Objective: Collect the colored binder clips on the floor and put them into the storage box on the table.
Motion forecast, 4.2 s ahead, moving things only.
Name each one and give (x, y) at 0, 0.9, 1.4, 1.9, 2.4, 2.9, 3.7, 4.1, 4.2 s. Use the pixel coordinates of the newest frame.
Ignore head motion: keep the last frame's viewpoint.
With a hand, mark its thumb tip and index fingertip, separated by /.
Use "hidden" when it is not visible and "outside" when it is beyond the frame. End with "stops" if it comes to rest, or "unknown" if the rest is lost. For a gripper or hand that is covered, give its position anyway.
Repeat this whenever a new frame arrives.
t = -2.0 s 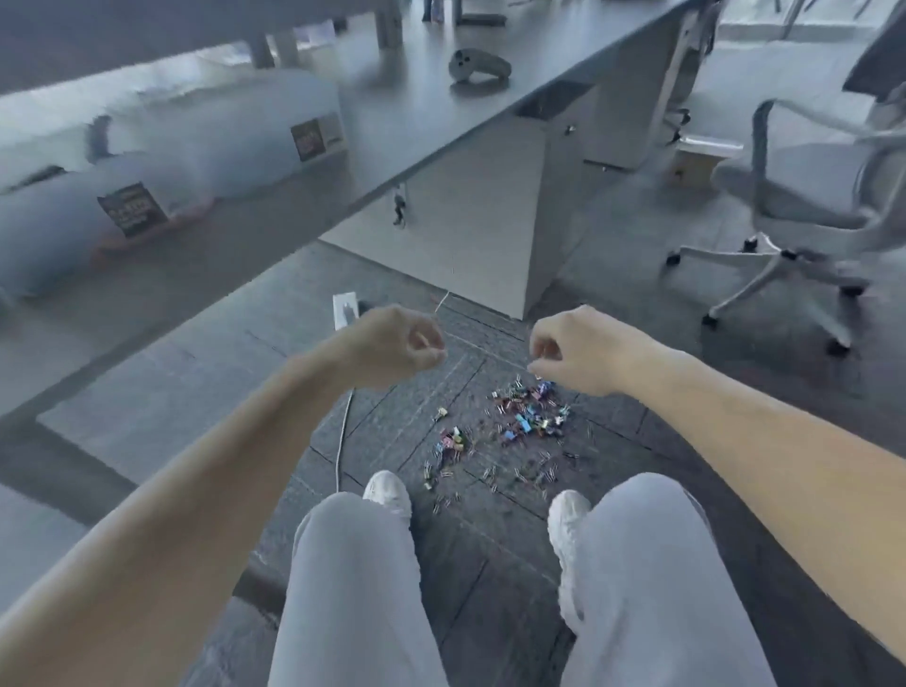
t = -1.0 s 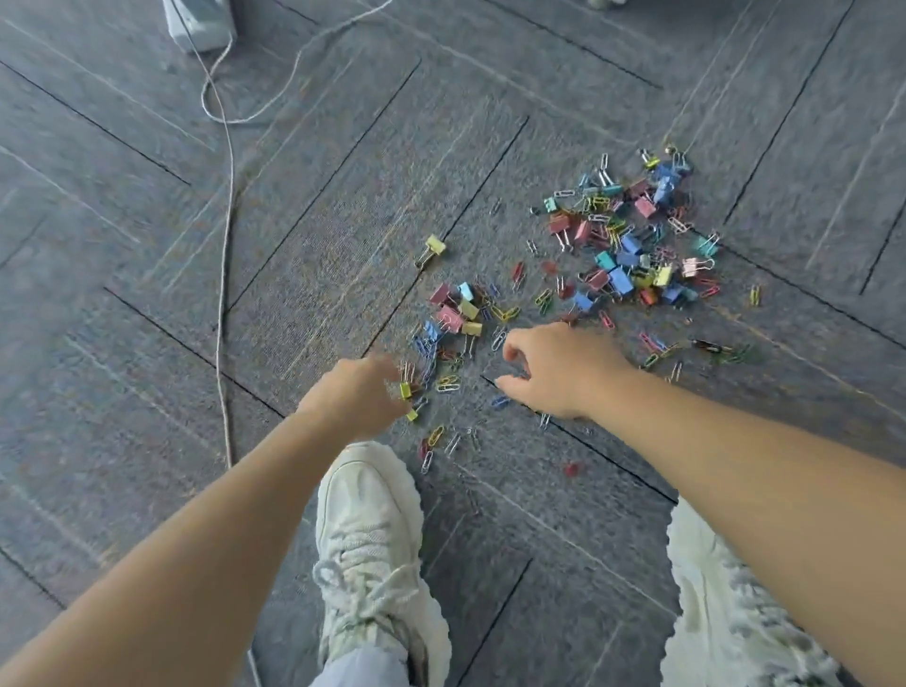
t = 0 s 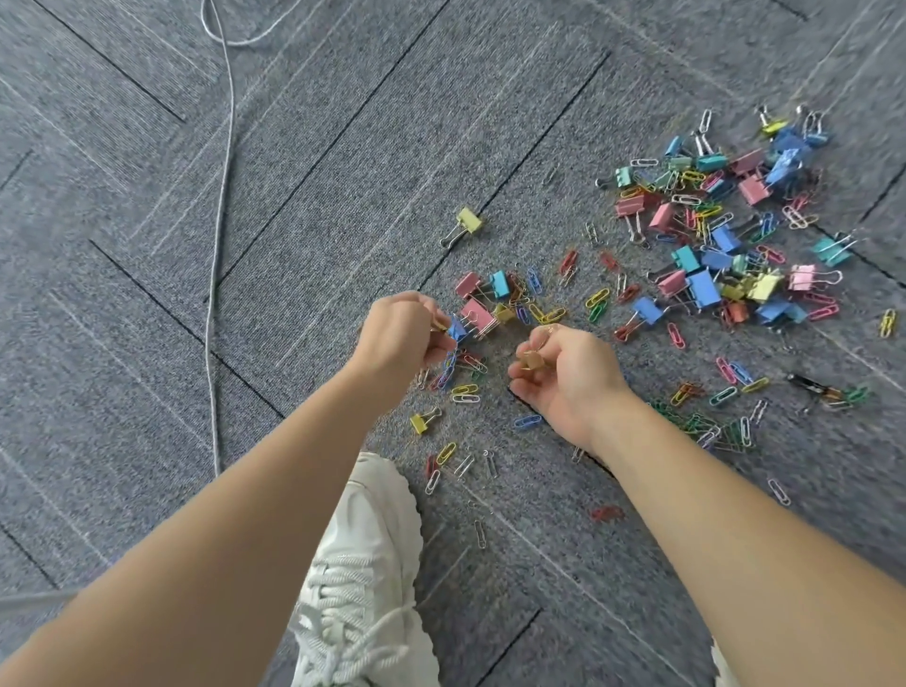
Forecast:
pale yellow binder clip: (532, 361) (573, 368) (580, 372) (578, 385) hidden hidden (579, 389) (575, 404) (577, 405)
blue binder clip: (456, 330) (462, 339) (435, 366) hidden hidden hidden hidden hidden hidden
pink binder clip: (477, 314) (477, 314) (477, 314) (484, 322) (441, 321) hidden hidden hidden hidden
teal binder clip: (500, 283) (500, 283) (500, 283) (500, 283) (499, 281) (519, 296) (576, 373) (569, 390) (572, 391)
dark pink binder clip: (467, 285) (467, 285) (467, 285) (467, 285) (467, 285) (480, 300) (504, 308) (496, 314) (499, 323)
left hand: (416, 339)/(438, 323) (455, 311)/(458, 334) (454, 318)/(445, 328) (502, 330)/(472, 322) (454, 321)/(465, 301) (477, 284)/(476, 267) (509, 307)/(506, 305) (495, 321)/(507, 301) (482, 330)/(502, 304)
right hand: (538, 364)/(529, 349) (548, 345)/(556, 347) (557, 357)/(545, 333) (551, 342)/(541, 340) (494, 279)/(497, 268) (506, 290)/(517, 282) (562, 366)/(539, 344) (559, 385)/(534, 365) (562, 384)/(539, 367)

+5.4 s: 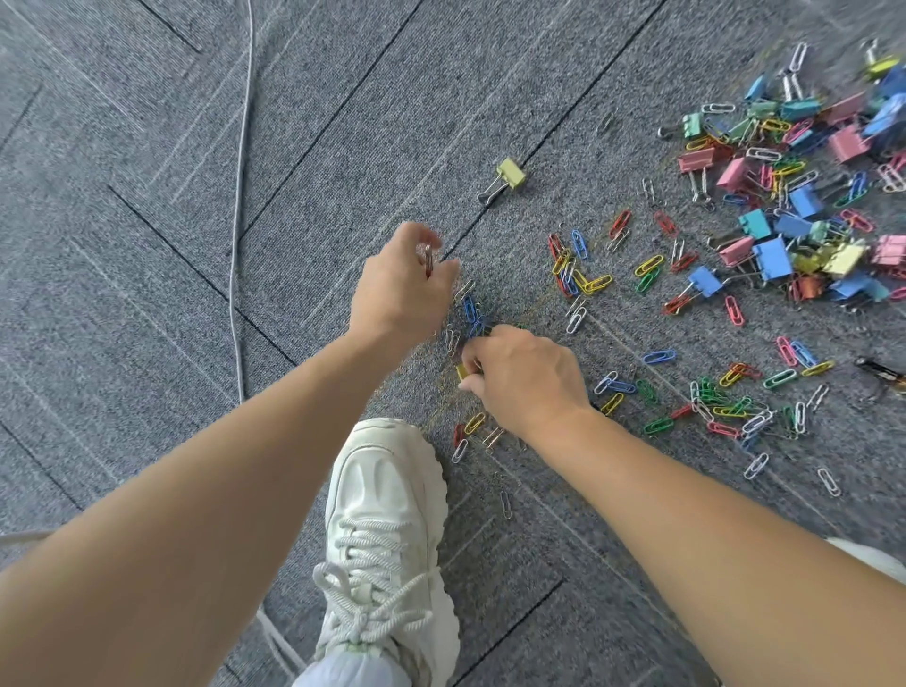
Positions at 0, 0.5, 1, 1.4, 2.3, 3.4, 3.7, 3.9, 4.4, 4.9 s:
pale yellow binder clip: (511, 173) (511, 173) (500, 207) (500, 238) (501, 251) (699, 274) (696, 282) (690, 271) (710, 254) (750, 265)
teal binder clip: hidden hidden hidden hidden (579, 338) (892, 302) (856, 323) (861, 328) (874, 340) (887, 353)
small yellow binder clip: (463, 371) (481, 361) (501, 349) (503, 349) hidden hidden hidden hidden hidden hidden
large blue binder clip: (773, 259) (773, 259) (773, 259) (773, 259) (773, 259) (773, 259) (773, 259) (768, 249) (784, 290) (875, 332)
left hand: (455, 253)/(439, 240) (493, 203)/(506, 125) (507, 207)/(495, 189) (513, 251)/(516, 255) (512, 275)/(520, 255) (718, 296)/(692, 250) (712, 299)/(691, 290) (705, 281)/(693, 275) (732, 268)/(726, 260) (735, 252)/(761, 231)
right hand: (457, 370)/(464, 354) (491, 353)/(478, 331) (512, 355)/(516, 340) (531, 349)/(511, 316) (538, 346)/(541, 353) (880, 268)/(841, 278) (832, 271)/(828, 271) (785, 251)/(796, 256) (774, 286)/(807, 288) (868, 311)/(876, 277)

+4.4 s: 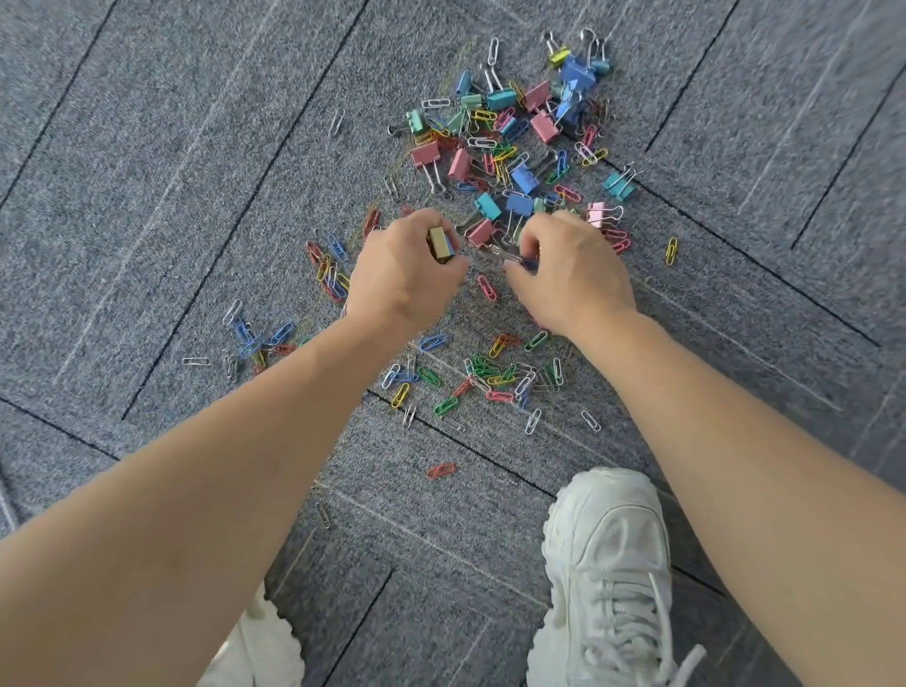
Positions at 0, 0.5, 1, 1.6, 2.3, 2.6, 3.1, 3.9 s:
pale yellow binder clip: (440, 242) (487, 245) (468, 252) (451, 264) (455, 253) (456, 251) (436, 249) hidden
teal binder clip: (579, 298) (592, 306) (601, 298) (612, 288) (643, 274) hidden hidden hidden
blue binder clip: hidden hidden hidden (465, 268) (470, 261) (470, 258) (447, 260) hidden
large blue binder clip: (527, 262) (590, 288) (604, 281) (619, 272) hidden hidden hidden hidden
pale yellow binder clip: (563, 229) (563, 229) (575, 242) (592, 259) (628, 260) hidden hidden hidden
left hand: (464, 252)/(457, 245) (472, 236)/(493, 213) (478, 257)/(461, 236) (480, 272)/(479, 279) (494, 271)/(493, 272) (495, 272)/(492, 272) (465, 281)/(466, 274) unknown
right hand: (507, 262)/(528, 260) (570, 273)/(566, 244) (547, 240)/(562, 232) (600, 261)/(604, 233) (634, 241)/(624, 222) (599, 200)/(606, 229) (542, 224)/(557, 236) unknown

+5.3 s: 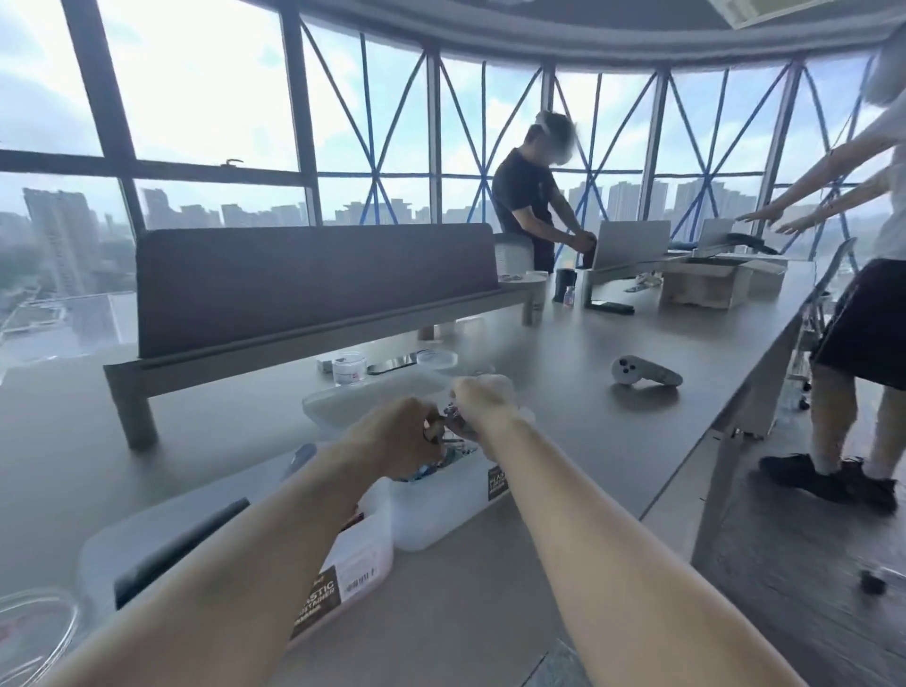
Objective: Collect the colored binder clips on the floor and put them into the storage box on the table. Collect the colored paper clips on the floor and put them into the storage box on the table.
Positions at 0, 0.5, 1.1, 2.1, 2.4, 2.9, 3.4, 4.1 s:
left hand: (437, 448)/(433, 439) (447, 431)/(432, 412) outside outside outside outside outside outside
right hand: (456, 393)/(455, 397) (480, 357)/(476, 377) outside outside outside outside outside outside

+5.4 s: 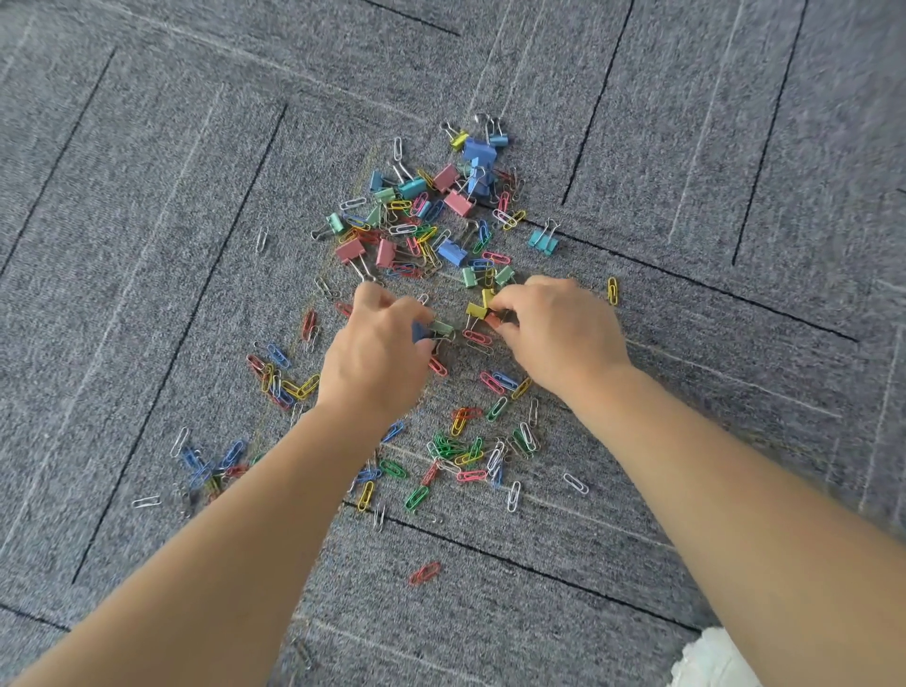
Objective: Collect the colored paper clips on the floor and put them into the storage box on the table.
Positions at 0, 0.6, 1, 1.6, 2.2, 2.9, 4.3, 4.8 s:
blue binder clip: hidden (534, 347) hidden hidden (517, 352) (543, 353) hidden (587, 303)
small yellow binder clip: (488, 297) (488, 297) (488, 297) (513, 308) (537, 318) (535, 324) hidden hidden
mint green binder clip: (504, 275) (504, 275) (504, 275) (504, 275) (504, 275) (504, 275) (529, 256) (568, 248)
left hand: (429, 335)/(422, 311) (408, 336)/(396, 309) (437, 292)/(416, 304) (441, 318)/(419, 335) (433, 344)/(433, 319) (411, 301)/(426, 344) (473, 307)/(460, 337) (487, 260)/(475, 270)
right hand: (498, 311)/(490, 297) (535, 338)/(535, 312) (535, 283)/(533, 316) (502, 322)/(518, 336) (534, 300)/(517, 300) (529, 291)/(526, 309) (521, 275)/(534, 284) (583, 261)/(572, 247)

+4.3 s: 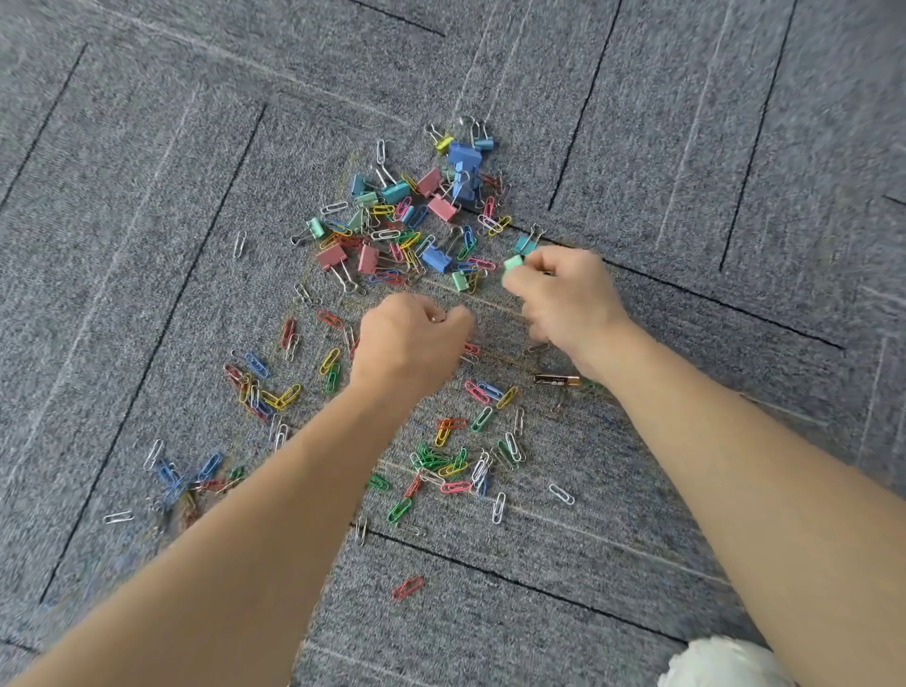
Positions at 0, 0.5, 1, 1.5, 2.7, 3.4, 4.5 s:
blue binder clip: hidden (571, 313) (566, 314) hidden (485, 316) hidden (477, 356)
mint green binder clip: (514, 263) (552, 256) (550, 275) hidden (493, 299) hidden (478, 334)
teal binder clip: (527, 245) (527, 245) (527, 245) (525, 245) (501, 282) hidden (484, 331)
pink binder clip: (368, 259) (368, 259) (368, 259) (368, 259) (367, 259) hidden (336, 324)
blue binder clip: (436, 259) (436, 259) (436, 259) (436, 259) (436, 259) (429, 255) (478, 307)
left hand: (457, 315)/(444, 345) (470, 267)/(458, 278) (483, 286)/(454, 270) (416, 314)/(422, 301) (376, 262)/(367, 241) (367, 279)/(356, 263) (356, 300)/(342, 306)
right hand: (506, 282)/(518, 292) (567, 270)/(556, 255) (567, 265)/(551, 262) (527, 247)/(531, 254) (501, 241)/(476, 246) (451, 256)/(438, 242) (457, 277)/(452, 292)

